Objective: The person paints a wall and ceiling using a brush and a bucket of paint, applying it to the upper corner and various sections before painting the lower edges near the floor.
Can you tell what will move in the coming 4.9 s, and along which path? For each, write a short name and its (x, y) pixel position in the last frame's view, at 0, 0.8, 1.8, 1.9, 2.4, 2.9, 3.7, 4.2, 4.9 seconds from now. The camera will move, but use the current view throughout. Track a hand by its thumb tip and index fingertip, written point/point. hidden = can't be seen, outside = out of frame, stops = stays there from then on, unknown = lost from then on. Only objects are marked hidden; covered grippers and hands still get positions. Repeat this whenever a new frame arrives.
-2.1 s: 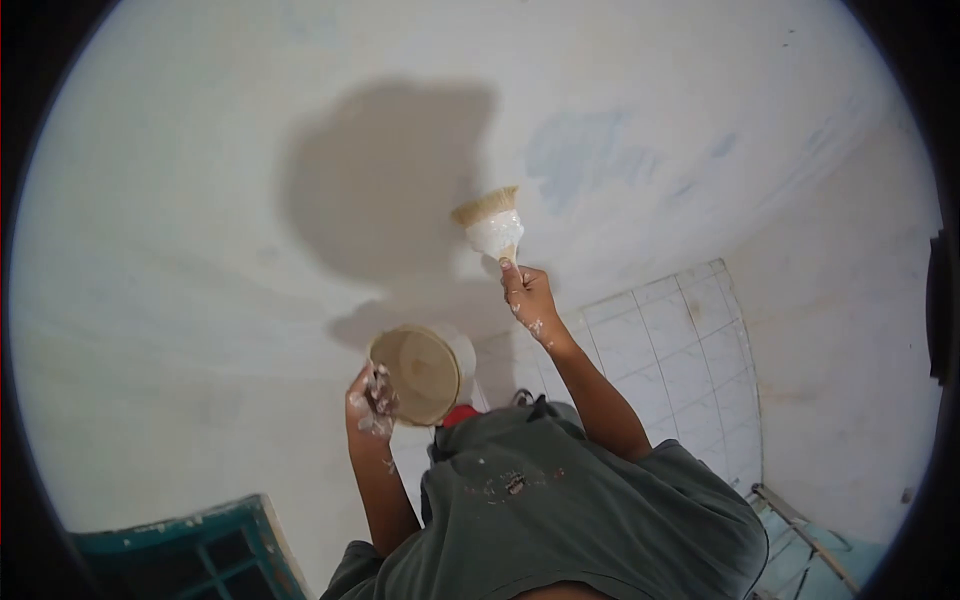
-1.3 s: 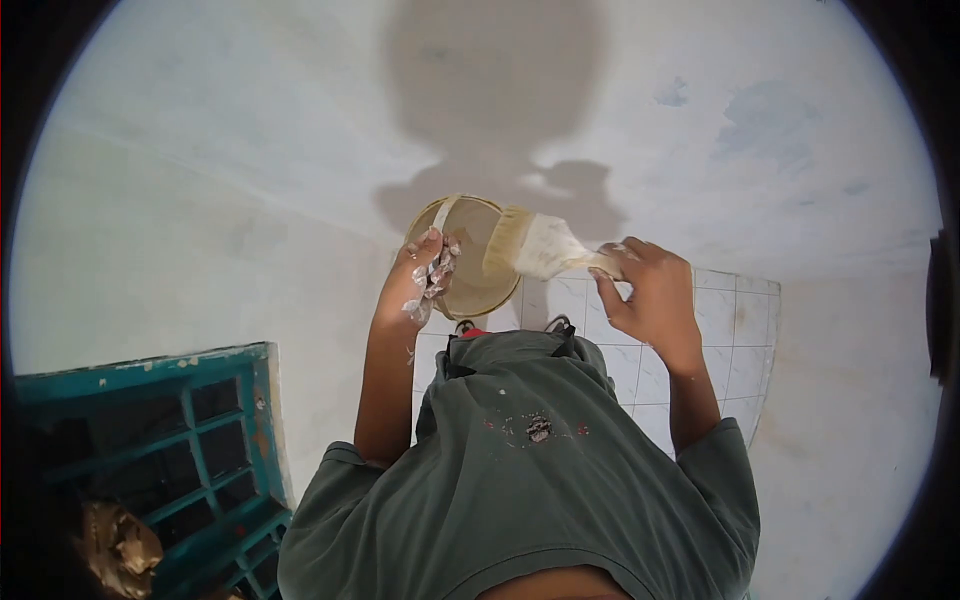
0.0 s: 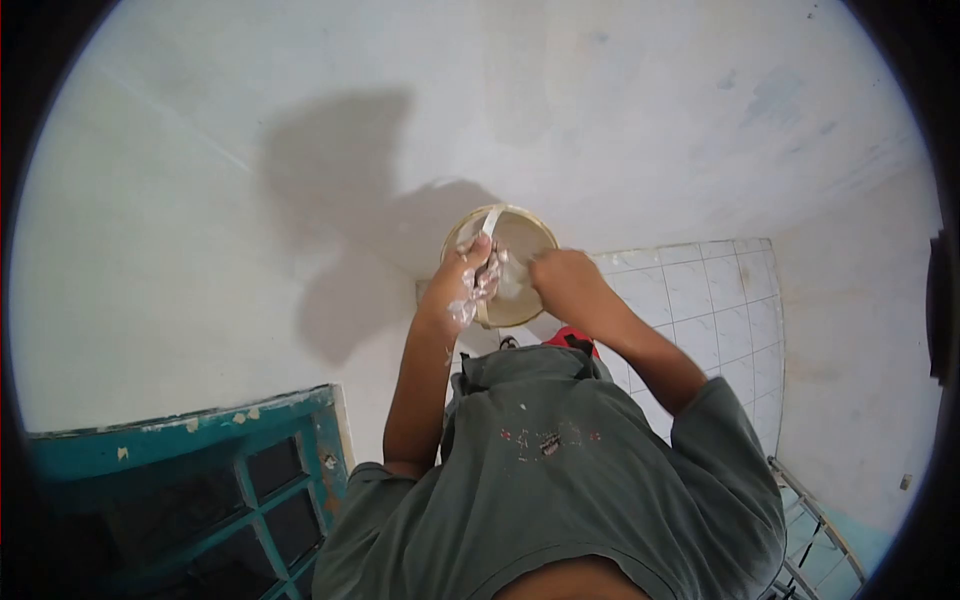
wide paintbrush with wooden handle: (514, 276) (560, 245) (642, 189) (649, 160) (649, 63) (684, 29) (708, 55) (653, 152) (663, 82)
small cream paint bucket: (499, 267) (459, 272) (512, 266) (514, 270) (521, 262) (525, 265) (519, 267) (506, 273) (524, 269)
left hand: (489, 235)/(504, 255) (462, 231)/(485, 249) (481, 233)/(500, 255) (483, 236)/(499, 259) (465, 245)/(483, 257) (465, 242)/(485, 256) (469, 243)/(484, 259) (459, 249)/(478, 265) (468, 241)/(485, 260)
right hand: (543, 283)/(545, 280) (599, 272)/(595, 285) (665, 244)/(641, 270) (669, 213)/(647, 238) (686, 110)/(669, 136) (717, 77)/(702, 104) (740, 104)/(727, 135) (674, 176)/(667, 199) (699, 127)/(684, 163)

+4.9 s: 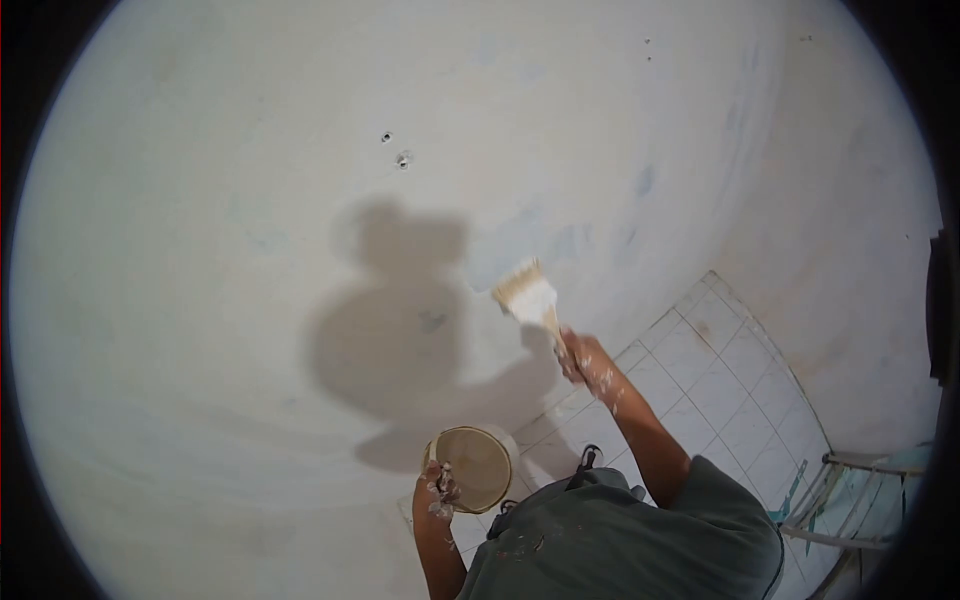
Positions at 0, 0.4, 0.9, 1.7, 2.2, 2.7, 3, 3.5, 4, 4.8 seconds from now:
wide paintbrush with wooden handle: (531, 300) (501, 304) (526, 332) (549, 313) (579, 245) (551, 315) (528, 309) (526, 289) (565, 284) (586, 320)
small cream paint bucket: (473, 468) (470, 469) (464, 476) (461, 476) (448, 475) (467, 470) (470, 466) (466, 472) (467, 470) (475, 471)
right hand: (567, 326)/(564, 359) (535, 322)/(541, 359) (554, 348)/(558, 375) (570, 334)/(568, 360) (607, 262)/(603, 291) (572, 331)/(575, 354) (546, 320)/(550, 344) (553, 309)/(556, 335) (585, 296)/(589, 323) (599, 332)/(603, 355)

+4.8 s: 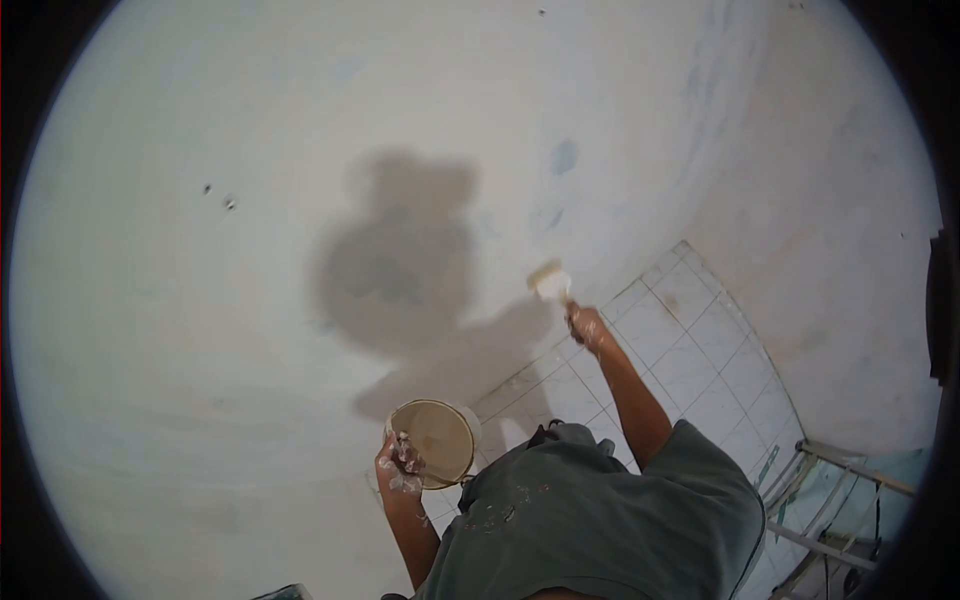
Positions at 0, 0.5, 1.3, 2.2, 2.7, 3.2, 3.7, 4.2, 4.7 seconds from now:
wide paintbrush with wooden handle: (554, 285) (531, 257) (492, 210) (536, 212) (522, 210) (553, 265) (497, 121) (490, 309) (444, 424)
small cream paint bucket: (434, 442) (442, 434) (427, 448) (417, 442) (427, 447) (398, 465) (378, 478) (379, 460) (381, 457)
left hand: (389, 432)/(401, 438) (388, 430)/(403, 436) (387, 433)/(403, 440) (385, 437)/(398, 440) (390, 436)/(401, 440) (381, 441)/(388, 446) (366, 449)/(377, 455) (368, 438)/(390, 447) (354, 432)/(379, 447)
right hand: (567, 298)/(570, 322) (556, 277)/(557, 303) (527, 240)/(533, 278) (557, 230)/(563, 258) (549, 237)/(547, 272) (576, 282)/(582, 315) (575, 204)/(569, 302) (531, 333)/(552, 367) (514, 406)/(531, 403)

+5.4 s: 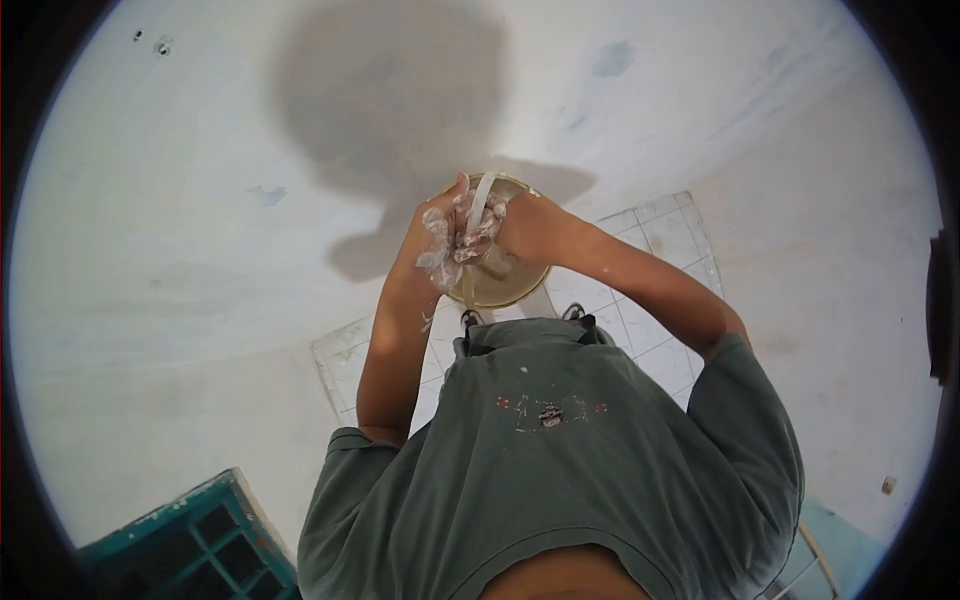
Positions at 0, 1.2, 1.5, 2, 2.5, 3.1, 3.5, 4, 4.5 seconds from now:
wide paintbrush with wooden handle: (495, 258) (579, 261) (550, 264) (568, 260) (625, 207) (577, 20) (653, 9) (653, 154) (657, 107)
small cream paint bucket: (489, 242) (483, 248) (496, 247) (507, 256) (537, 262) (474, 240) (506, 228) (494, 249) (506, 243)
left hand: (461, 172)/(498, 206) (486, 201)/(505, 210) (486, 199)/(500, 214) (494, 198)/(505, 224) (483, 198)/(497, 218) (479, 204)/(494, 219) (479, 197)/(492, 213) stops
right hand: (513, 242)/(512, 237) (624, 296)/(615, 313) (597, 297)/(594, 321) (606, 304)/(595, 325) (646, 276)/(624, 306) (617, 61)/(601, 98) (711, 97)/(689, 142) (670, 205)/(655, 235) (677, 180)/(653, 218)

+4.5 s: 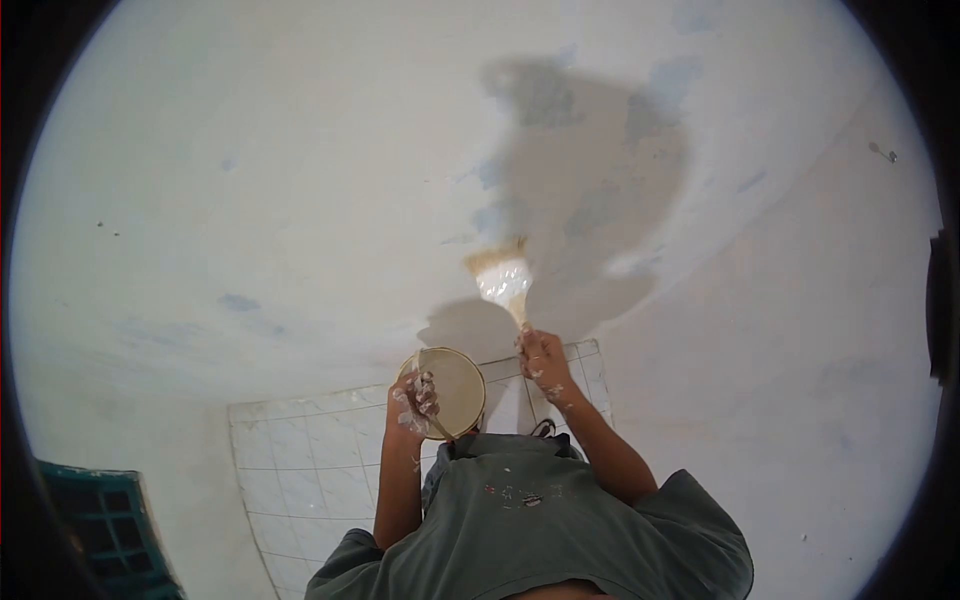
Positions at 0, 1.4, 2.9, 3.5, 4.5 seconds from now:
wide paintbrush with wooden handle: (506, 280) (656, 53) (495, 203) (464, 281) (537, 280)
small cream paint bucket: (441, 393) (420, 395) (414, 395) (425, 403) (440, 400)
right hand: (527, 326)/(520, 352) (729, 185)/(741, 196) (537, 302)/(554, 314) (514, 315)/(521, 306) (552, 317)/(563, 337)

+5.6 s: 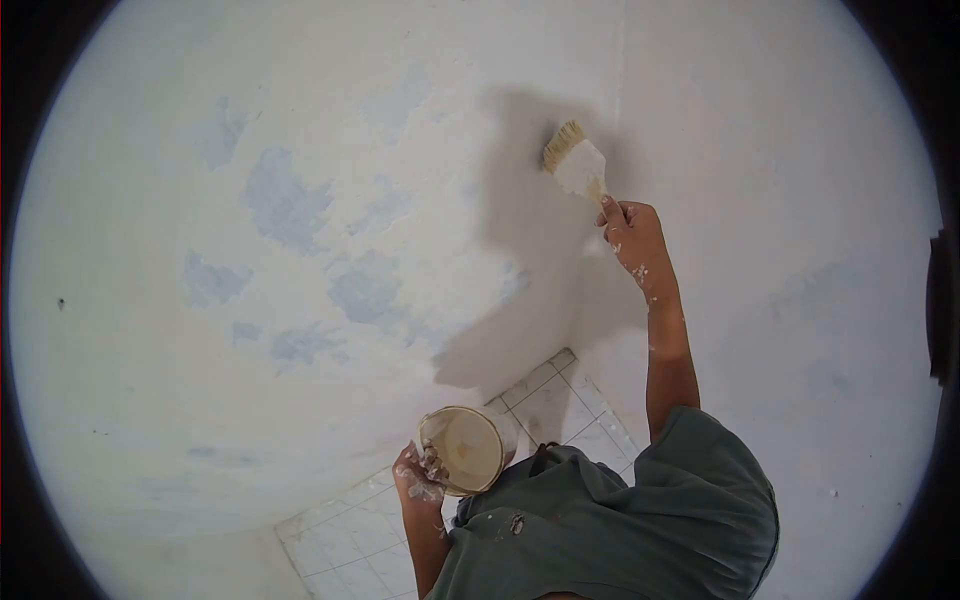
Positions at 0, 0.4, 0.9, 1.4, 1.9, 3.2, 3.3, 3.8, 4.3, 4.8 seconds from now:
wide paintbrush with wooden handle: (579, 167) (595, 178) (564, 195) (504, 197) (412, 208) (478, 213) (534, 212) (607, 207) (600, 231) (544, 287)
small cream paint bucket: (463, 449) (449, 458) (441, 460) (429, 459) (430, 453) (439, 460) (441, 462) (443, 465) (464, 456) (455, 455)
right hand: (606, 202)/(603, 231) (623, 215)/(619, 244) (597, 237)/(613, 278) (561, 243)/(609, 281) (459, 245)/(518, 252) (588, 238)/(591, 255) (619, 236)/(639, 252) (627, 240)/(615, 281) (624, 252)/(626, 295) (555, 310)/(551, 340)

